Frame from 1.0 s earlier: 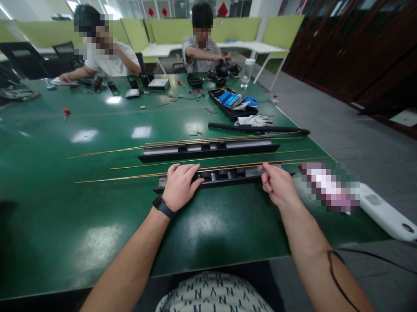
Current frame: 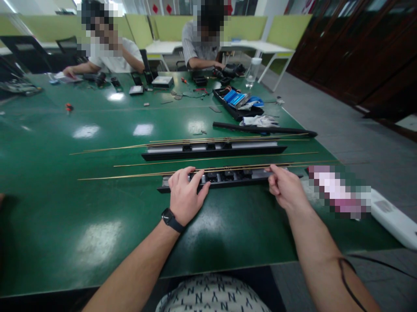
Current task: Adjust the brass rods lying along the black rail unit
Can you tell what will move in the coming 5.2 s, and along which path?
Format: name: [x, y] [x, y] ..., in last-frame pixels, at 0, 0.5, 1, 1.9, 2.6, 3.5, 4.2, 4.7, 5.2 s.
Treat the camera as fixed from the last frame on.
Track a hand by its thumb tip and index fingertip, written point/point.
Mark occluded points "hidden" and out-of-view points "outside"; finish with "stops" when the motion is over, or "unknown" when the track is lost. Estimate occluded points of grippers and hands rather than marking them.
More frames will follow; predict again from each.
long thin brass rod: [231, 168] [228, 168] [226, 168] [224, 168] [221, 169] [218, 169] [213, 169] stops
left hand: [206, 183]/[203, 172] [207, 184]/[203, 171] [209, 187]/[204, 170] [214, 190]/[207, 172] stops

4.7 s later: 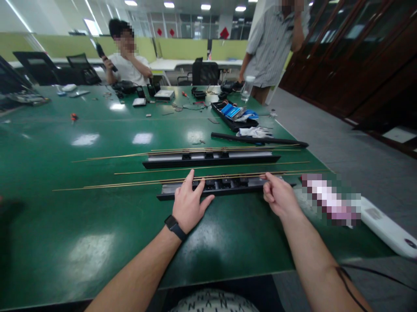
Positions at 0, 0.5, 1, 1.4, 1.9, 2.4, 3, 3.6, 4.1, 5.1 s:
long thin brass rod: [211, 178] [211, 177] [211, 177] [210, 177] [208, 177] [205, 177] [203, 177] [200, 178] stops

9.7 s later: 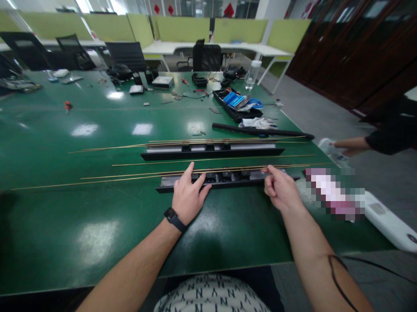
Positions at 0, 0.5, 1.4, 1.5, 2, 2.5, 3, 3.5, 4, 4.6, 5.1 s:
left hand: [208, 185]/[205, 175] [208, 186]/[205, 175] [208, 185]/[205, 174] [208, 184]/[205, 173] [208, 186]/[204, 177] [219, 193]/[216, 186] [230, 203]/[227, 187] [226, 199]/[226, 186] [211, 185]/[210, 176] [209, 185]/[208, 174] [214, 187]/[211, 169]

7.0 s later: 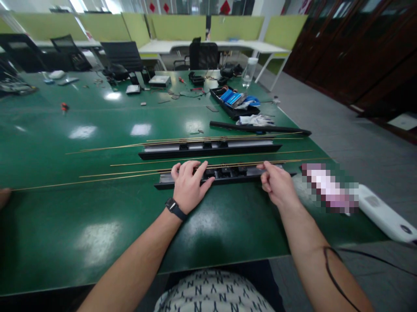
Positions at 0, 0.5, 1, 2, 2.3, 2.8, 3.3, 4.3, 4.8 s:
right hand: [263, 160]/[259, 167] [263, 161]/[260, 166] [268, 161]/[265, 165] [267, 161]/[264, 166] [265, 162]/[262, 166] [272, 159]/[270, 165] [266, 160]/[264, 166] stops

